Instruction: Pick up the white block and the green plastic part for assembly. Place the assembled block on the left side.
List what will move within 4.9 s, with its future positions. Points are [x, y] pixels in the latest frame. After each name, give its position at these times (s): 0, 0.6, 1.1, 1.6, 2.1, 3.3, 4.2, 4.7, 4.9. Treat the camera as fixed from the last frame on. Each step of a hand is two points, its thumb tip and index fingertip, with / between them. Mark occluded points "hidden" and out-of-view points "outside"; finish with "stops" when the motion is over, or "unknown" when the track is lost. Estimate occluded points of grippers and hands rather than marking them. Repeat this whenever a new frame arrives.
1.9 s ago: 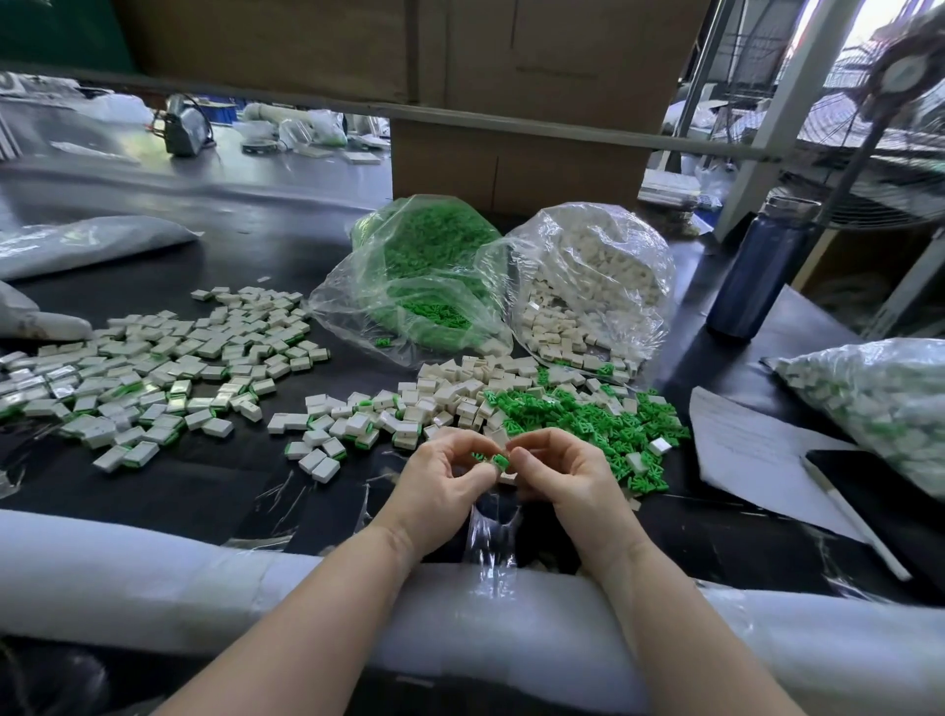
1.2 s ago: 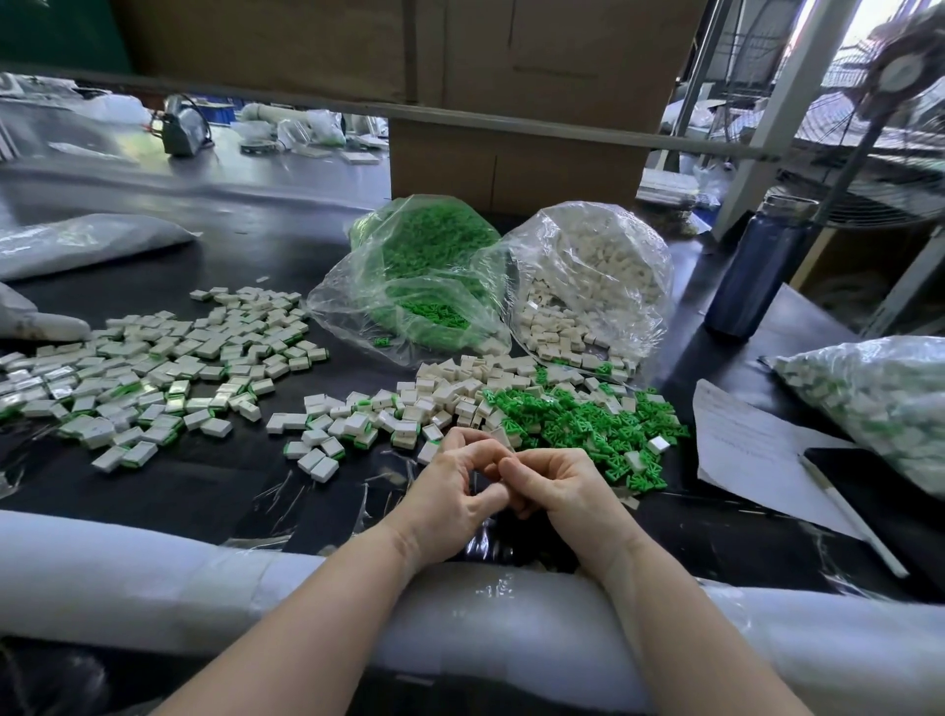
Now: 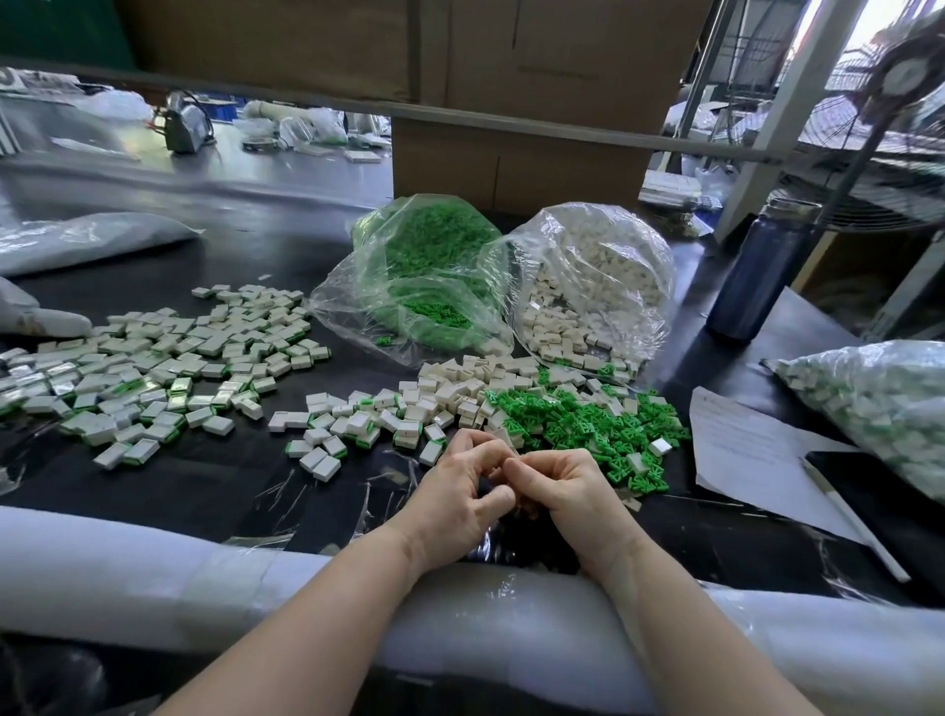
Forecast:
white block with green insert: hidden [510, 467] [500, 454] [506, 457] [507, 466] [506, 471] [420, 424] hidden hidden
left hand: [509, 486]/[523, 483] [516, 469]/[521, 466] [505, 463]/[515, 446] [510, 471]/[514, 450] [513, 479]/[507, 462] [518, 483]/[511, 473] [422, 425]/[429, 401] [446, 440]/[438, 400] [503, 466]/[518, 450]
right hand: [498, 463]/[486, 483] [516, 438]/[491, 467] [496, 470]/[499, 463] [505, 460]/[497, 456] [504, 466]/[496, 465] [508, 467]/[496, 467] [540, 446]/[536, 443] [545, 455]/[531, 449] [528, 455]/[520, 437]

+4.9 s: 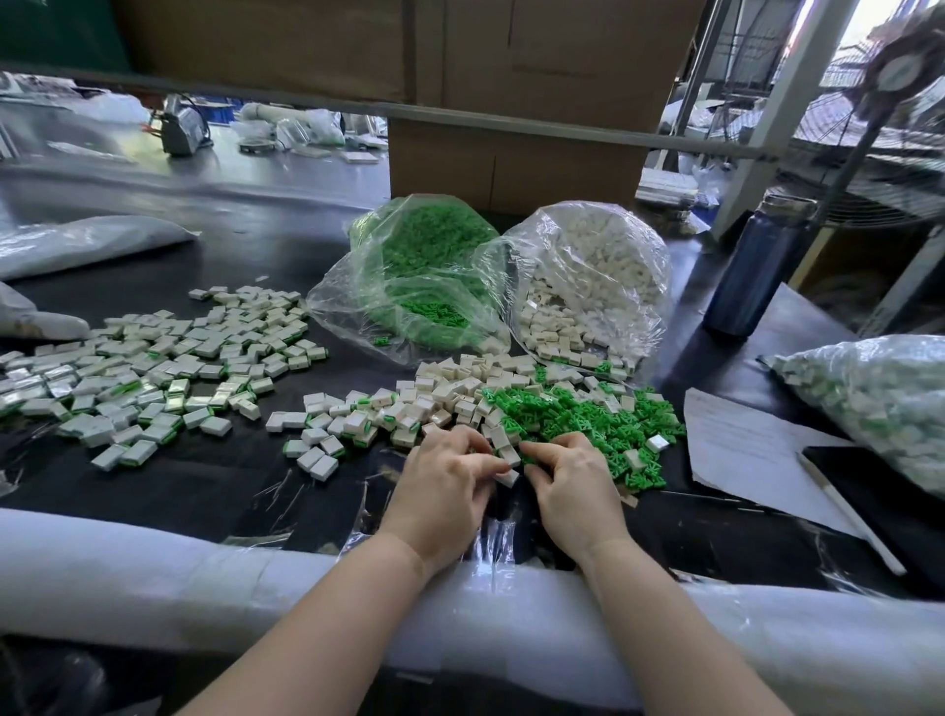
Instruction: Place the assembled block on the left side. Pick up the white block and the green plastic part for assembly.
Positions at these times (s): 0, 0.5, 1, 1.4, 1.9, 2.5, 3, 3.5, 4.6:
small white block: [506, 477] [504, 491] [490, 462] [488, 466] [496, 474] [499, 487] [499, 483] [497, 461] [497, 462]
green plastic part: [527, 459] [517, 458] [504, 456] [502, 461] [503, 470] [505, 480] [506, 473] [505, 461] [503, 460]
left hand: [500, 464]/[515, 447] [511, 472]/[511, 453] [494, 471]/[500, 452] [499, 474]/[502, 457] [497, 472]/[505, 465] [500, 484]/[508, 482] [502, 478]/[507, 476] [494, 453]/[501, 461] [495, 456]/[501, 462]
right hand: [525, 453]/[517, 435] [532, 442]/[528, 448] [505, 461]/[502, 451] [500, 466]/[499, 461] [504, 475]/[510, 465] [503, 492]/[513, 481] [502, 486]/[513, 475] [505, 458]/[503, 465] [500, 463]/[503, 464]

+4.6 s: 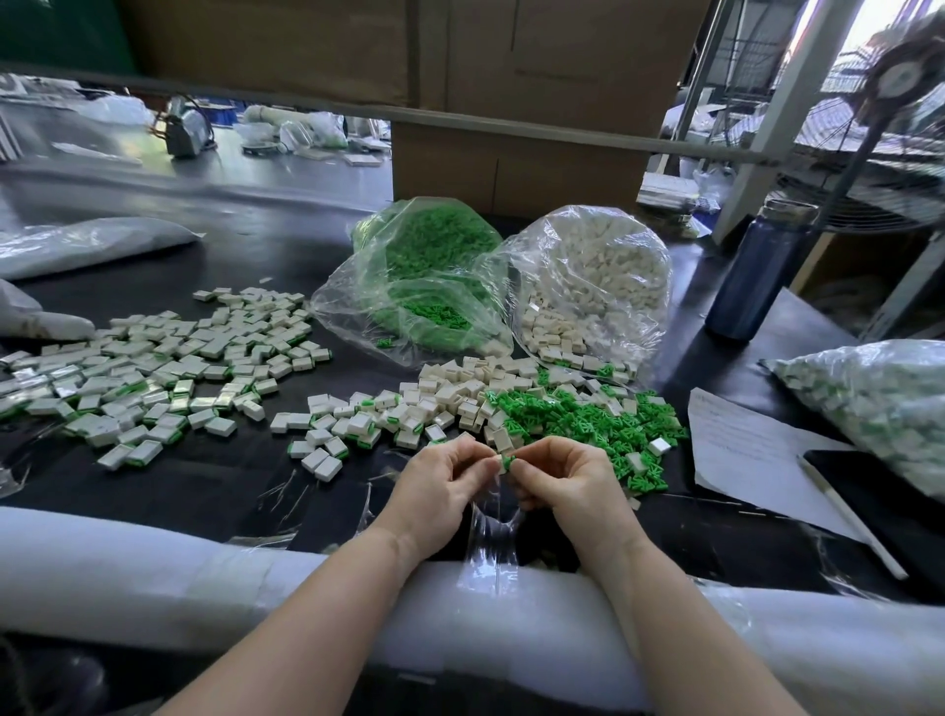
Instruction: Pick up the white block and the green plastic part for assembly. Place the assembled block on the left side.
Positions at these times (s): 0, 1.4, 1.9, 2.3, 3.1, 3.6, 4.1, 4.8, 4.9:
small white block: [501, 464] [502, 477] [494, 468] [498, 469] hidden hidden [498, 468] [410, 428] [408, 426]
green plastic part: [506, 462] [505, 471] [500, 467] [507, 471] hidden hidden [502, 466] [421, 422] [416, 427]
left hand: [498, 458]/[505, 464] [507, 474]/[513, 478] [500, 471]/[507, 471] [501, 470]/[516, 465] [506, 490]/[526, 480] [508, 490]/[529, 479] [512, 469]/[514, 467] [416, 422]/[423, 401] [406, 422]/[401, 396]
right hand: [503, 466]/[506, 466] [498, 477]/[506, 486] [497, 474]/[506, 475] [507, 444]/[484, 458] [493, 476]/[484, 484] [496, 474]/[486, 482] [501, 465]/[504, 461] [522, 447]/[528, 463] [528, 444]/[535, 463]

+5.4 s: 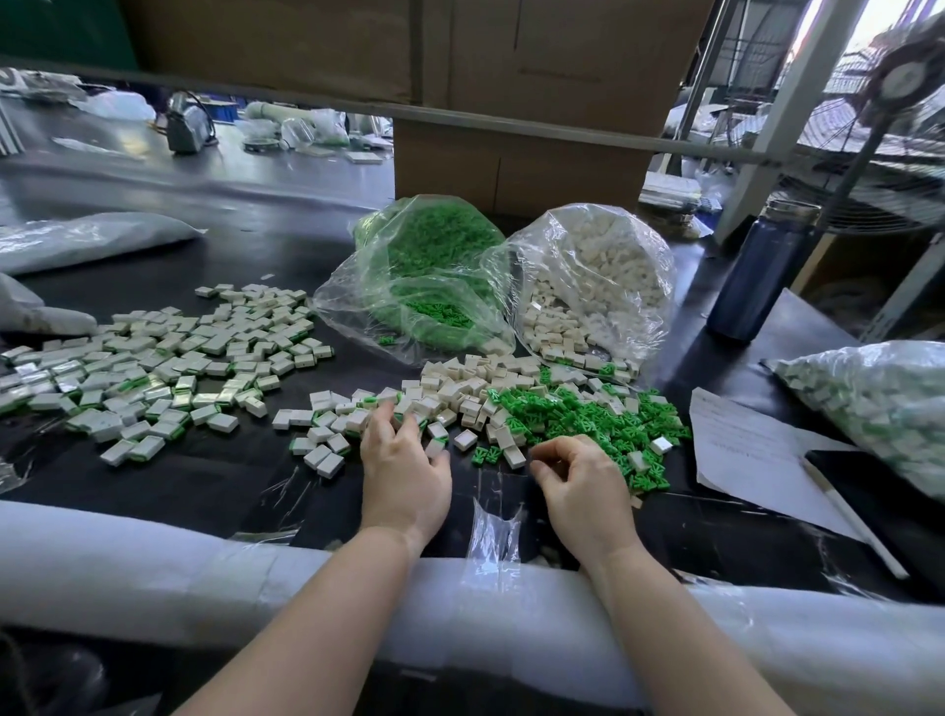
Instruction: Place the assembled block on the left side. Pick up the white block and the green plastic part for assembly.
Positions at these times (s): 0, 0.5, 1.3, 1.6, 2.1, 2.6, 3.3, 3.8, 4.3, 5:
small white block: [465, 438] hidden hidden [490, 460] [487, 462] [485, 458] [496, 463] [500, 477] [504, 493] [497, 473]
green plastic part: [492, 453] [492, 453] hidden hidden [507, 465] [506, 464] [506, 463] [508, 468] [511, 484] hidden
left hand: [438, 436]/[408, 402] [478, 455]/[483, 418] [476, 444]/[477, 431] [486, 455]/[490, 446] [496, 463]/[509, 452] [487, 457]/[503, 442] [494, 459]/[497, 454] [498, 469]/[511, 471] [503, 484]/[515, 485] [498, 464]/[511, 463]
right hand: [531, 454]/[524, 449] [514, 459]/[514, 456] [482, 470]/[470, 449] [490, 472]/[502, 463] [517, 465]/[510, 459] [508, 465]/[510, 457] [502, 469]/[508, 467] [500, 482]/[513, 469] [501, 495]/[520, 485] [500, 473]/[506, 471]

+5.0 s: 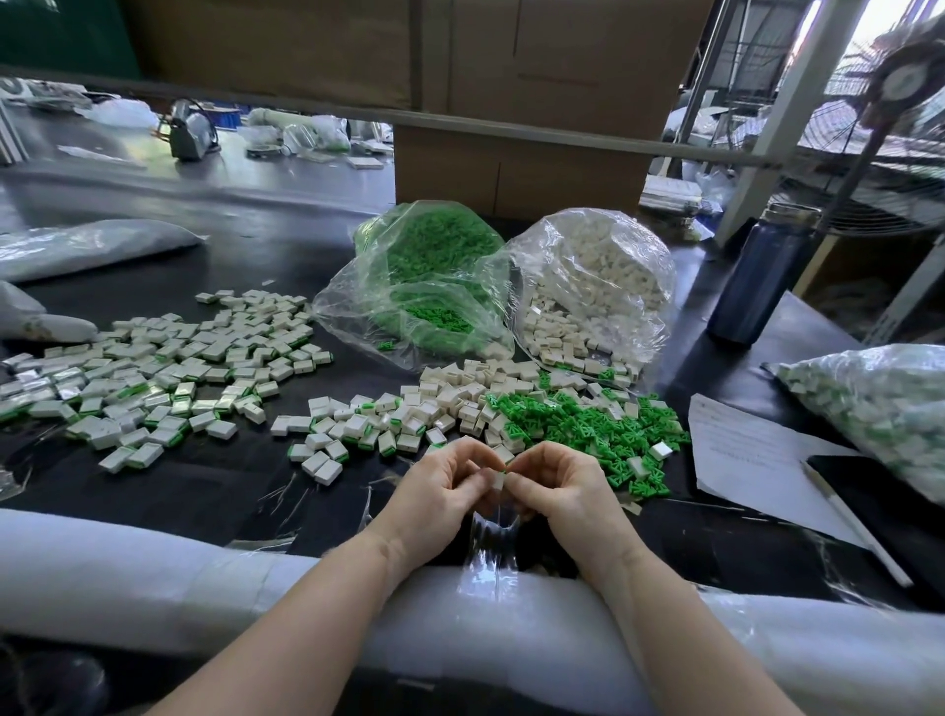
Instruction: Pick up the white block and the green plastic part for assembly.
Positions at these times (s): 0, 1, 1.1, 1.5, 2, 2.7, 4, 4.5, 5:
small white block: [495, 480] [506, 448] [509, 450] [510, 468] [510, 458] [501, 467] hidden hidden hidden
left hand: [495, 470]/[509, 470] [506, 446]/[512, 444] [508, 446]/[514, 445] [505, 461]/[515, 458] [516, 460]/[523, 450] [507, 468]/[515, 462] [522, 474]/[534, 463] [518, 483]/[534, 473] [521, 483]/[536, 474]
right hand: [498, 480]/[503, 478] [518, 443]/[514, 452] [519, 444]/[514, 454] [511, 454]/[512, 467] [512, 454]/[516, 460] [509, 455]/[511, 454] [503, 457]/[486, 464] [505, 459]/[492, 474] [504, 462]/[492, 473]

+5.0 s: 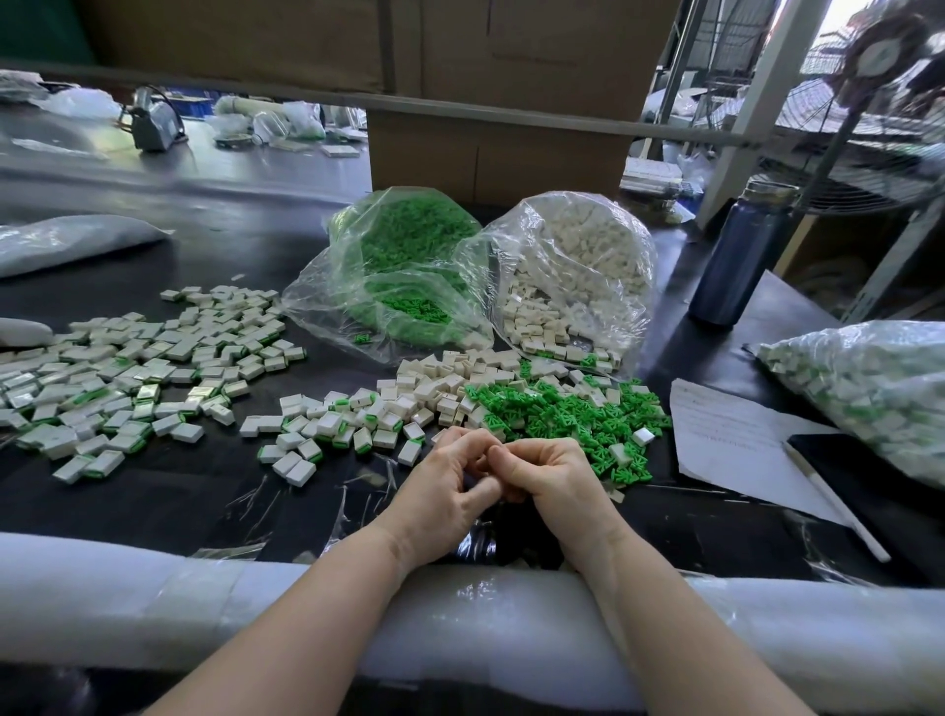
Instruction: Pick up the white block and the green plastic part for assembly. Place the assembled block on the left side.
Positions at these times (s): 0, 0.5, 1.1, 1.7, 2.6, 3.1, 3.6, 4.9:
small white block: hidden hidden hidden [442, 440] [469, 461] [480, 460] [490, 461] [484, 480]
left hand: [500, 476]/[515, 466] [499, 470]/[512, 458] [495, 459]/[500, 453] [425, 433]/[403, 395] [468, 451]/[472, 437] [479, 455]/[483, 446] [493, 458]/[497, 451] [486, 474]/[499, 471]
right hand: [483, 455]/[470, 467] [484, 442]/[464, 457] [491, 446]/[491, 451] [517, 437]/[517, 446] [486, 458]/[492, 441] [510, 449]/[502, 446] [496, 447]/[503, 445] [486, 484]/[494, 465]

